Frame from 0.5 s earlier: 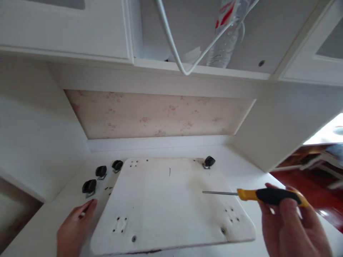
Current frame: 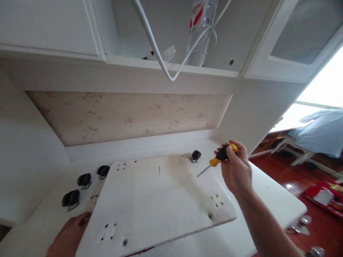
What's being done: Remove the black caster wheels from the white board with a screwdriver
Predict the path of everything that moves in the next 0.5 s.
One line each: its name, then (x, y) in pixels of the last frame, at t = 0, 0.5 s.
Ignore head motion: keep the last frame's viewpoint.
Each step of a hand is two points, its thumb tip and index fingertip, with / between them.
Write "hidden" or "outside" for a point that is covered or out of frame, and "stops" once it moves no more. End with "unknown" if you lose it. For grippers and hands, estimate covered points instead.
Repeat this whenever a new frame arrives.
yellow and black screwdriver: (218, 159) (193, 146)
right hand: (228, 146)/(230, 143) (191, 131)/(193, 138)

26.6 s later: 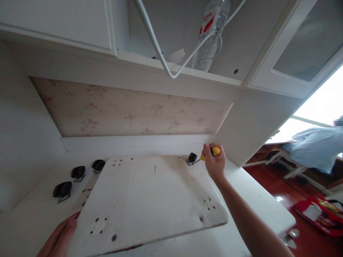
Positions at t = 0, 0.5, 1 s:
yellow and black screwdriver: (206, 156) (208, 156) (212, 175)
right hand: (206, 146)/(209, 149) (210, 145)/(214, 149) (231, 161)/(230, 168)

